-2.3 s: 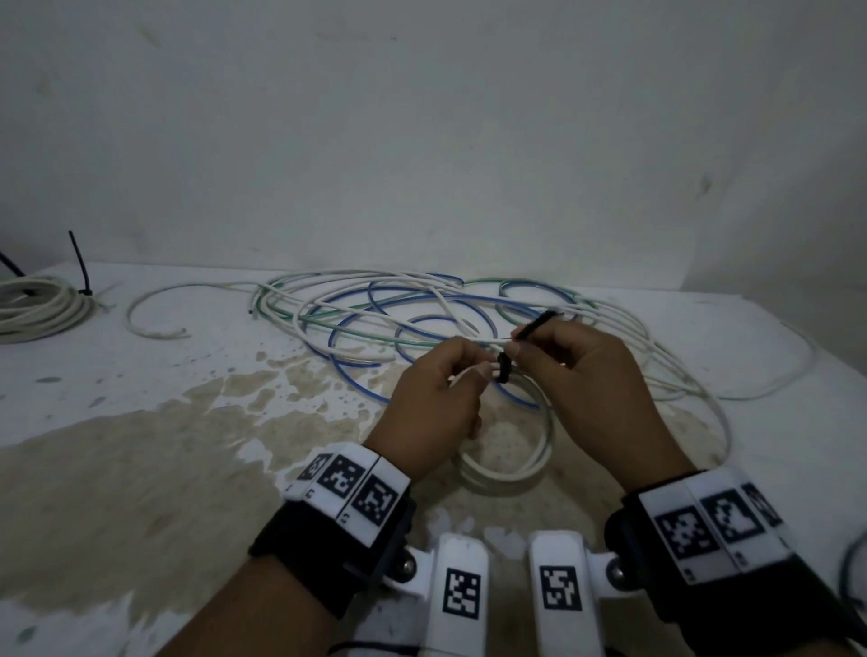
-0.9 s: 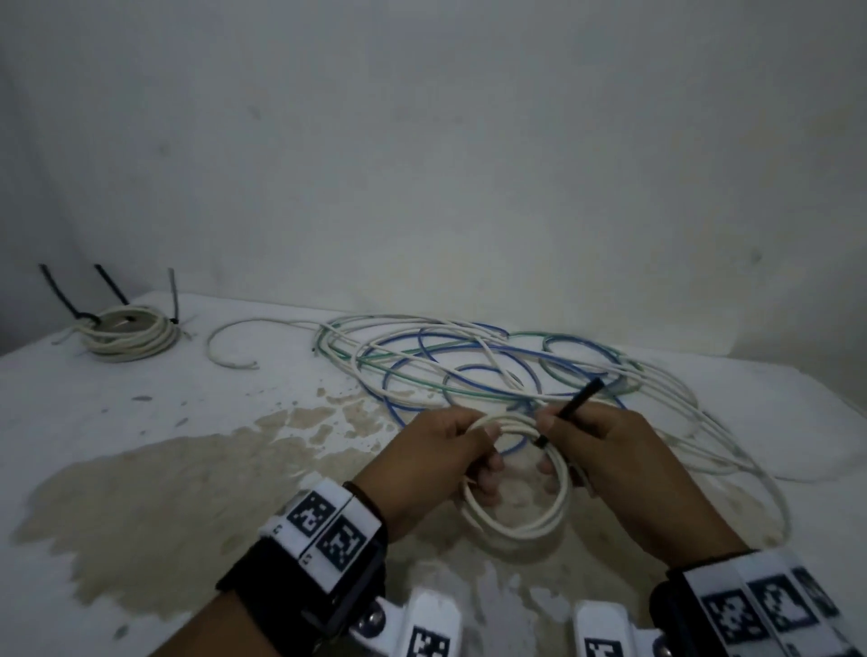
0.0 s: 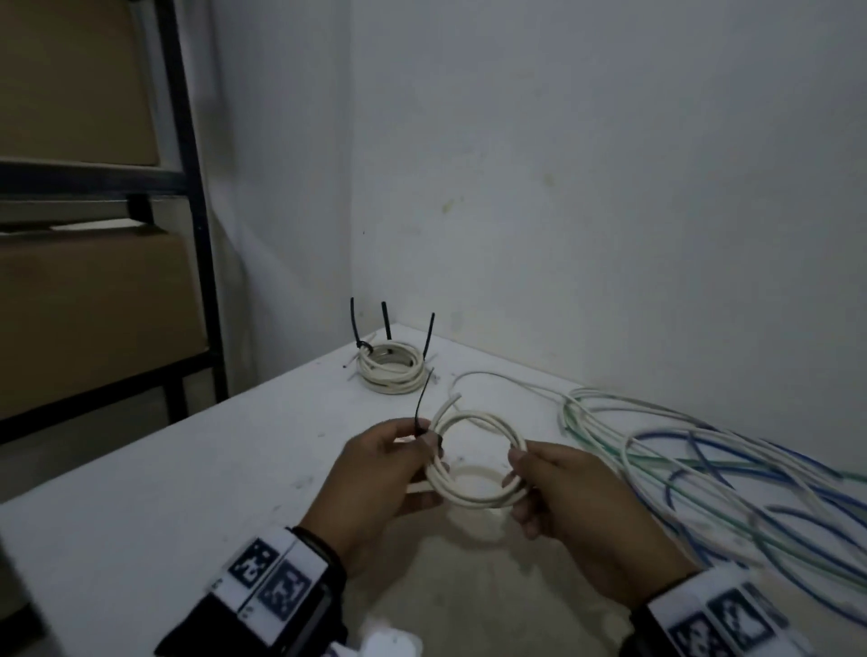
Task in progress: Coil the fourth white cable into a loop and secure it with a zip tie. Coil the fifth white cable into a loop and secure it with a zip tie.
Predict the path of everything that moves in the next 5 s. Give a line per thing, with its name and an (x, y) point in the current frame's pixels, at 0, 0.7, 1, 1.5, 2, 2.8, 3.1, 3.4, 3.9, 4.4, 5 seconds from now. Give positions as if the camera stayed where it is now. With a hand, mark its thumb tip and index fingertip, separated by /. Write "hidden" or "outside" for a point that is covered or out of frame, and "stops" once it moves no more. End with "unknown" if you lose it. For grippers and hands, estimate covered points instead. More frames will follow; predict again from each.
small coiled white cable: (477, 458) (398, 344) (396, 345) (392, 348) (402, 354) stops
black zip tie: (421, 406) (362, 316) (365, 320) (361, 330) (369, 343) (369, 343) (369, 343) (369, 343) (369, 343) (369, 343) hidden
long white cable: (650, 440) (650, 440) (650, 440) (650, 440) (650, 440) (650, 440) (650, 440) (649, 484) (753, 357) outside outside
left hand: (435, 437)/(439, 426) (373, 341)/(373, 338) (376, 346)/(378, 348) (371, 352)/(368, 352) (377, 361)/(339, 338) (782, 556)/(795, 565) (775, 561)/(792, 565) (764, 558)/(783, 565) (762, 559)/(754, 544) (702, 503)/(685, 482) outside
right hand: (508, 452)/(504, 484) (502, 417)/(489, 432) (503, 426)/(491, 437) (508, 424)/(494, 437) (513, 427)/(500, 437) outside outside outside outside outside unknown

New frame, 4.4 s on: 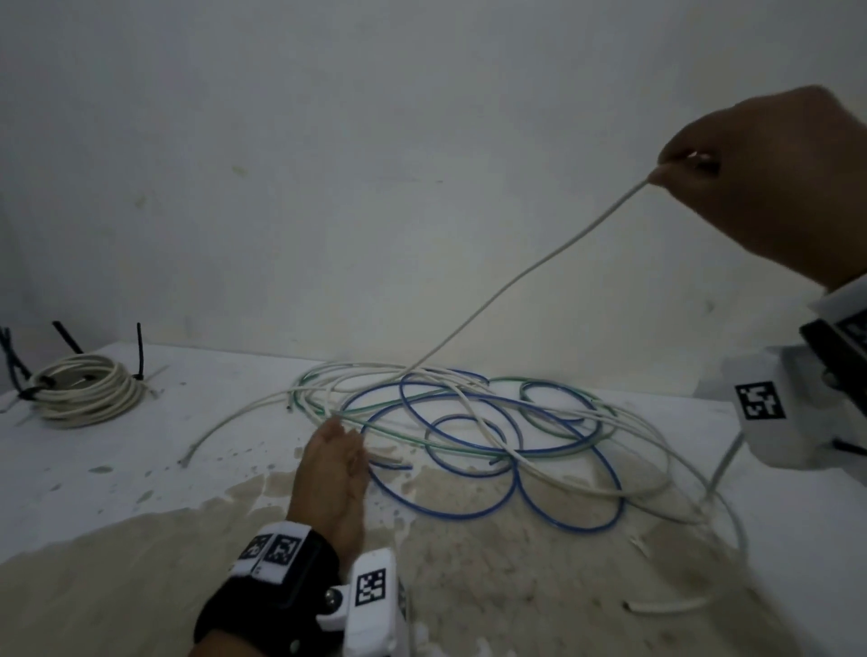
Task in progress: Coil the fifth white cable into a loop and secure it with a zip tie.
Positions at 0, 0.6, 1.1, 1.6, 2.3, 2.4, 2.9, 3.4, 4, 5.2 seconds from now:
long white cable: (522, 275) (570, 198) (500, 290) (676, 159) (562, 356) (562, 375) (527, 382) (501, 444) (501, 513) (498, 445)
left hand: (358, 433)/(360, 420) (412, 296)/(426, 328) (369, 216)/(391, 228) (415, 272)/(419, 273) (494, 340)/(468, 369) (477, 352)/(437, 383) (485, 317)/(507, 337) (448, 316)/(476, 333) (433, 368)/(455, 366) (498, 438)/(520, 440)
right hand: (652, 161)/(663, 158) (747, 158)/(735, 171) (707, 552)/(732, 576) outside (671, 304)/(650, 340) (650, 311)/(645, 359) (527, 415)/(544, 437) (542, 487)/(593, 534) (601, 420)/(602, 431) (551, 476)/(538, 482)

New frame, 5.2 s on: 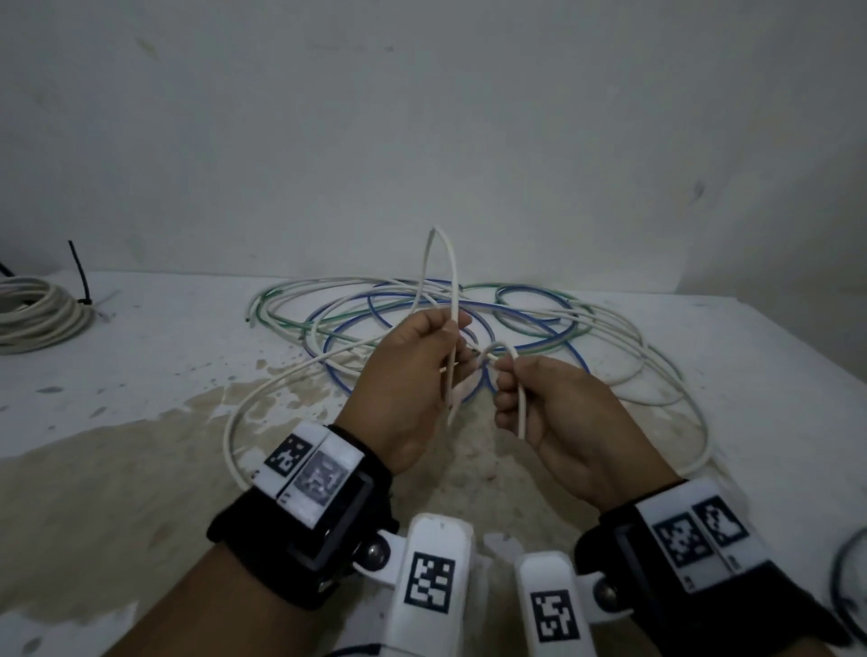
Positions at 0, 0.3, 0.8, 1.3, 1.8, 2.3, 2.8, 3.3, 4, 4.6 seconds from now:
long white cable: (454, 332) (473, 328) (478, 333) (468, 326) (530, 296) (825, 70) (677, 262) (525, 289) (512, 302) (561, 236)
left hand: (453, 324)/(475, 322) (477, 330)/(489, 339) (480, 317)/(487, 331) (459, 285)/(468, 295) (502, 202)/(497, 177) (557, 196)/(540, 241) (523, 301)/(484, 323) (528, 174)/(519, 191) (469, 192)/(483, 248) (530, 118)/(578, 183)
right hand: (513, 362)/(497, 367) (492, 355)/(467, 368) (480, 363)/(459, 373) (492, 351)/(460, 365) (559, 286)/(528, 308) outside (742, 190)/(758, 158) (514, 260)/(489, 276) (563, 197)/(508, 254) (615, 118)/(596, 167)

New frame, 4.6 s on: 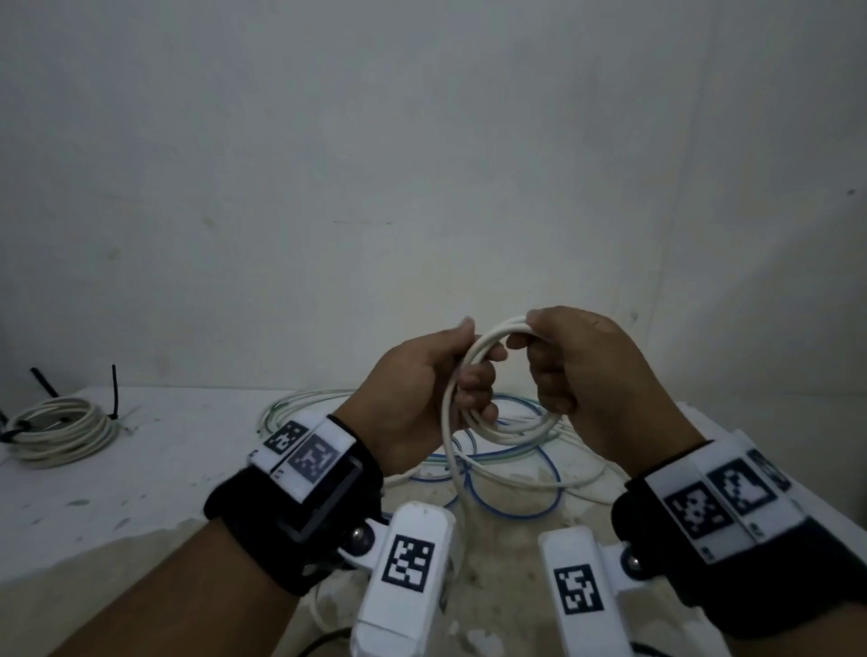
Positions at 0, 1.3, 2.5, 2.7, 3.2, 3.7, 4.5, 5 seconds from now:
long white cable: (501, 386) (340, 377) (353, 410) (371, 412) (373, 429) (382, 432) (349, 395) (356, 449)
left hand: (477, 318)/(506, 358) (300, 324)/(331, 348) (334, 365)/(344, 393) (341, 364)/(345, 402) (355, 364)/(365, 413) (348, 368)/(373, 405) (309, 337)/(323, 369) (337, 377)/(335, 414)
right hand: (529, 314)/(518, 346) (472, 337)/(518, 370) (365, 426)/(348, 444) (382, 431)/(414, 469) (381, 411)/(379, 387) (417, 401)/(403, 430) (345, 508)/(332, 540) (509, 445)/(511, 442)

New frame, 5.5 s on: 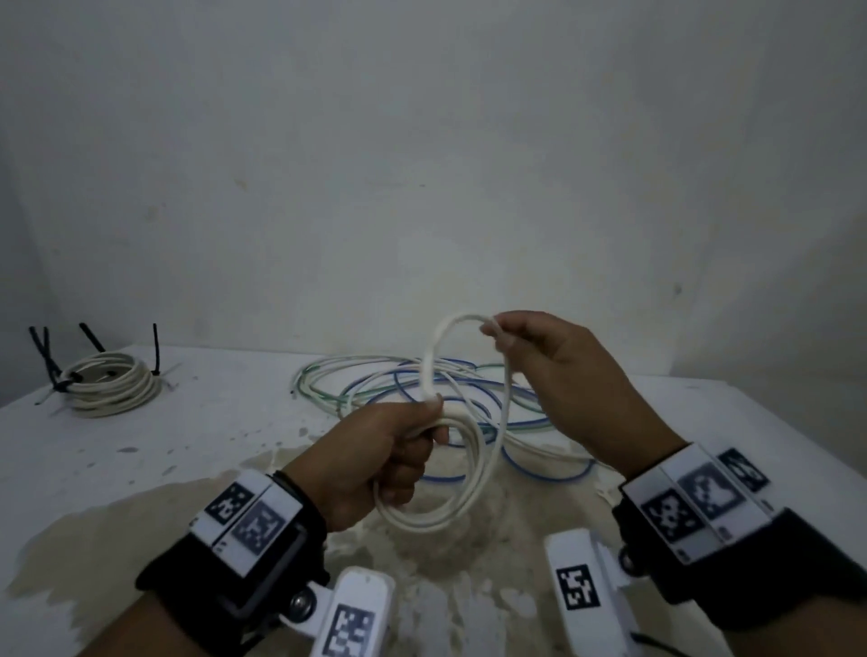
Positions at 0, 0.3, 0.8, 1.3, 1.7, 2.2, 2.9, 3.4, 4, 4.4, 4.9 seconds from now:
long white cable: (440, 461) (445, 459) (440, 406) (419, 393) (437, 415) (458, 444) (486, 478) (609, 533) (592, 546) (580, 547) (541, 500)
black zip tie: hidden hidden hidden hidden hidden hidden hidden hidden outside outside (713, 439)
left hand: (441, 396)/(441, 439) (442, 399)/(458, 434) (412, 362)/(441, 401) (378, 358)/(392, 380) (392, 367)/(406, 402) (431, 378)/(436, 422) (474, 392)/(469, 431) (592, 441)/(605, 473) (560, 469)/(551, 498) (549, 470)/(542, 500) (505, 441)/(519, 457)
right hand: (499, 331)/(477, 331) (448, 351)/(445, 380) (394, 458)/(376, 439) (447, 450)/(447, 465) (468, 394)/(448, 415) (484, 414)/(475, 439) (504, 421)/(490, 402) (612, 452)/(591, 443) (837, 639)/(839, 632) outside (710, 433)/(706, 423)

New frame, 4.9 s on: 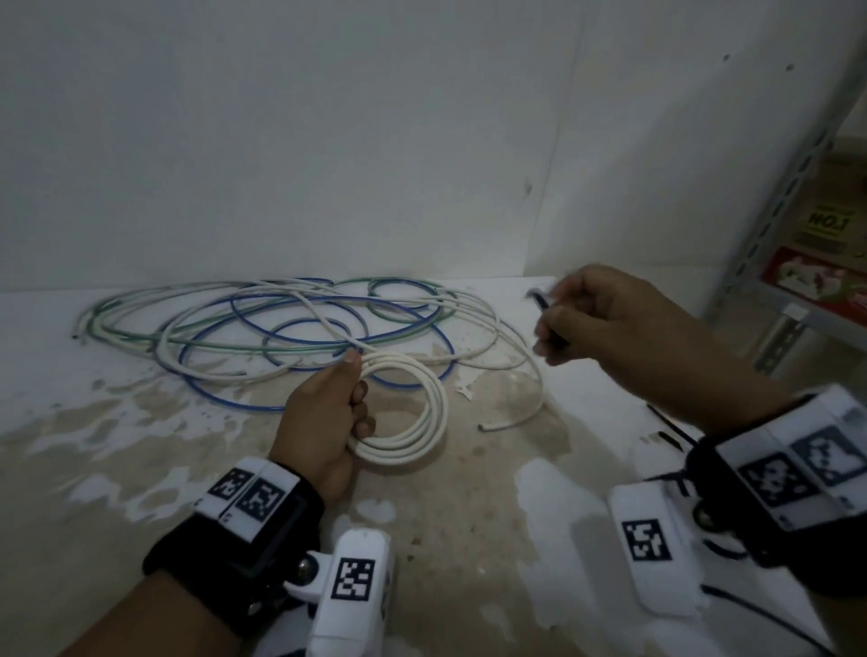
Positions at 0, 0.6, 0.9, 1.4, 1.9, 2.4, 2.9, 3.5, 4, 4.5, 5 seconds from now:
long white cable: (396, 408) (330, 386) (322, 386) (315, 383) (343, 392) (356, 411) (357, 413) (360, 414) (361, 415) stops
black zip tie: (547, 317) (402, 326) (381, 350) (372, 333) (347, 357) (336, 347) (363, 343) (367, 347) (369, 353) stops
left hand: (354, 354)/(369, 369) (281, 342)/(287, 374) (274, 343)/(283, 377) (265, 340)/(284, 369) (324, 328)/(324, 339) (341, 338)/(343, 356) (350, 345)/(358, 326) (356, 346)/(364, 337) (356, 351)/(366, 343) (362, 352)/(373, 341) (369, 350)/(378, 338)
right hand: (545, 311)/(541, 302) (399, 275)/(390, 268) (404, 296)/(404, 302) (362, 343)/(375, 365) (353, 363)/(357, 371) (346, 355)/(344, 362) (372, 337)/(366, 323) (376, 327)/(368, 311) (368, 341)/(364, 325) (372, 336)/(375, 338) (374, 329)/(373, 333)

